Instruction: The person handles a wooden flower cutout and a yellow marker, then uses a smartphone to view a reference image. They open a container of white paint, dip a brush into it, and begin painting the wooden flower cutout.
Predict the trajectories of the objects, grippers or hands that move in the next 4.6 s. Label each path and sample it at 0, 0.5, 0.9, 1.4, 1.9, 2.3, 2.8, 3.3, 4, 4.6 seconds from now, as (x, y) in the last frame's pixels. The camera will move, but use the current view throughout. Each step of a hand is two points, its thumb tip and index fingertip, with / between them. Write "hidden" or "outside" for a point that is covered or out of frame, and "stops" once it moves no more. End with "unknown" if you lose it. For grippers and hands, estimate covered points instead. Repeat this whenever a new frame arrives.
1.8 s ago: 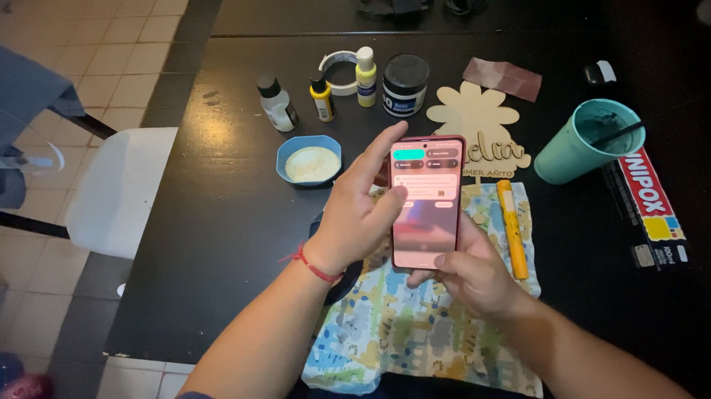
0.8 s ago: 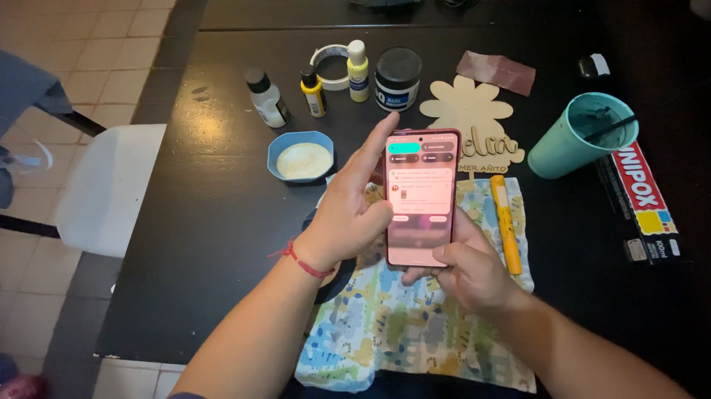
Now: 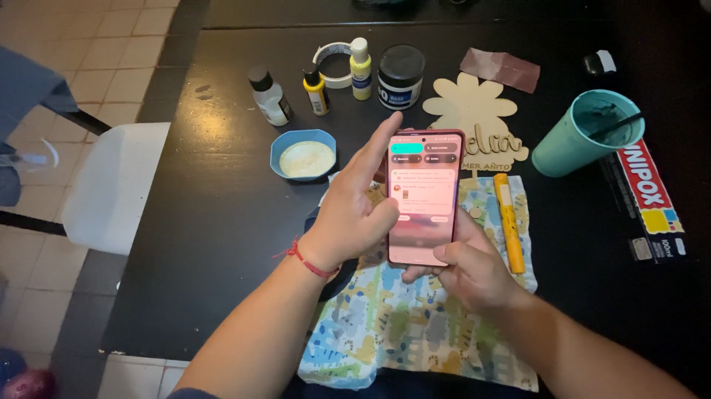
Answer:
left hand: (385, 207)/(397, 114) (386, 206)/(397, 117) (393, 199)/(397, 117) (394, 201)/(401, 120) (387, 204)/(401, 120) (385, 206)/(402, 120) (385, 203)/(394, 122) (382, 200)/(392, 120) (377, 205)/(395, 119) (372, 197)/(386, 110)
right hand: (436, 252)/(416, 203) (432, 254)/(417, 203) (431, 253)/(416, 202) (430, 254)/(415, 204) (430, 254)/(415, 206) (431, 251)/(415, 206) (430, 240)/(414, 206) (438, 242)/(419, 205) (454, 218)/(415, 202) (419, 271)/(423, 180)

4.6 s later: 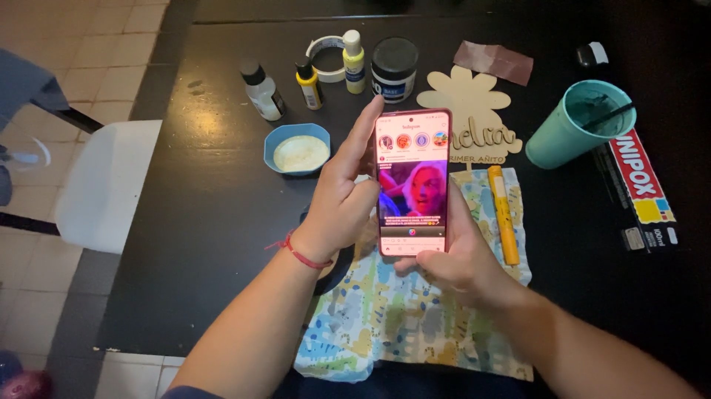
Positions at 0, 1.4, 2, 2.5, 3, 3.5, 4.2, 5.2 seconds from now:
smartphone in a red case: (413, 183) (412, 184) (411, 183) (419, 178) (423, 177) (419, 179) (441, 164) (438, 162)
left hand: (365, 191)/(379, 102) (378, 158)/(376, 100) (382, 156)/(377, 106) (396, 201)/(383, 100) (381, 211)/(391, 105) (377, 192)/(383, 97) (383, 182)/(413, 129) (387, 181)/(420, 152)
right hand: (413, 264)/(417, 173) (414, 265)/(416, 172) (419, 260)/(417, 175) (428, 249)/(422, 175) (417, 248)/(427, 167) (425, 239)/(423, 171) (461, 214)/(447, 160) (463, 214)/(447, 156)

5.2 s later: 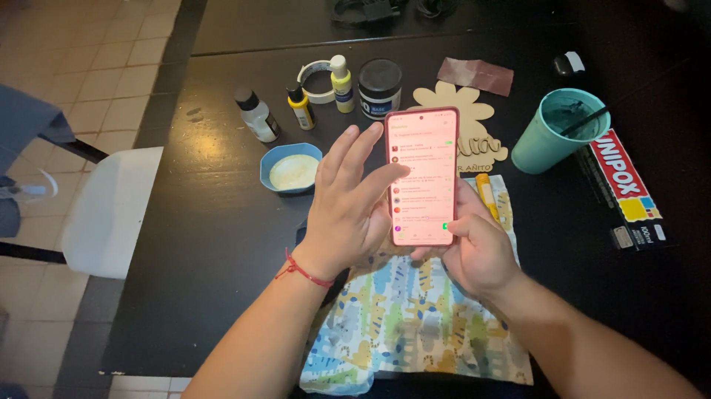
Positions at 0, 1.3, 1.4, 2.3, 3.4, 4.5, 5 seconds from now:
left hand: (372, 199)/(402, 170) (376, 196)/(398, 175) (375, 196)/(398, 170) (373, 196)/(396, 165) (377, 203)/(403, 192) (372, 210)/(403, 201) (379, 205)/(405, 194)

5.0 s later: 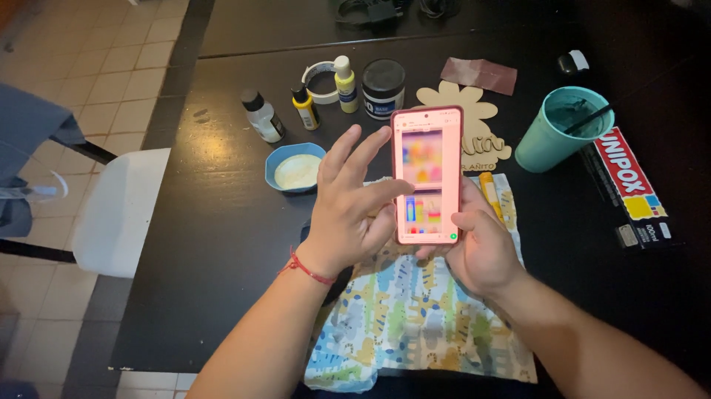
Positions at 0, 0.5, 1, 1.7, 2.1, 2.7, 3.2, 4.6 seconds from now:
smartphone in a red case: (427, 176) (427, 176) (428, 176) (427, 177) (426, 180) (407, 194) (412, 194) (413, 196)
left hand: (383, 203)/(408, 192) (383, 200)/(406, 181) (383, 196)/(407, 178) (388, 201)/(410, 166) (389, 193)/(392, 140) (397, 193)/(368, 126) (384, 202)/(373, 128) (407, 212)/(384, 136)
right hand: (453, 219)/(434, 171) (453, 217)/(434, 168) (455, 218)/(437, 170) (454, 221)/(435, 171) (452, 223)/(431, 176) (432, 235)/(413, 193) (420, 233)/(418, 189) (425, 221)/(415, 190)

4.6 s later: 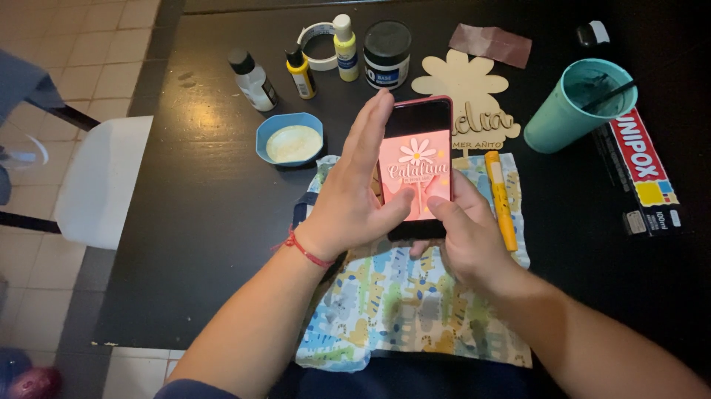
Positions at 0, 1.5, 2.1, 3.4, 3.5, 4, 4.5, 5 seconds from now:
left hand: (409, 186)/(387, 100) (409, 190)/(394, 108) (394, 190)/(398, 107) (351, 163)/(364, 99) (353, 161)/(364, 98) (358, 159)/(370, 98) stops
right hand: (427, 196)/(417, 163) (429, 213)/(423, 160) (433, 212)/(425, 160) (423, 221)/(401, 163) (424, 221)/(402, 165) (424, 224)/(405, 165) stops

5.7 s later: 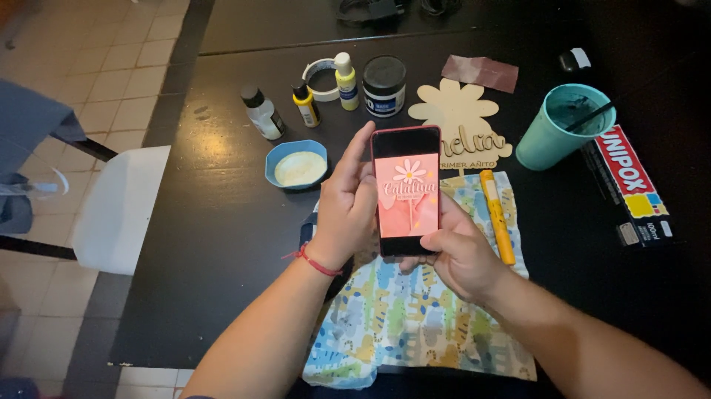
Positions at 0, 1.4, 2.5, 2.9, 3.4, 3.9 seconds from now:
smartphone in a red case: (408, 192) (407, 191) (408, 189) (407, 190) (410, 189) (426, 177)
left hand: (362, 177)/(367, 127) (364, 176)/(367, 126) (363, 176)/(368, 125) (363, 177)/(367, 128) (368, 173)/(372, 126) (393, 178)/(409, 148)
right hand: (421, 240)/(403, 189) (422, 238)/(404, 189) (423, 237)/(404, 186) (423, 237)/(404, 188) (426, 239)/(406, 186) (441, 215)/(425, 172)

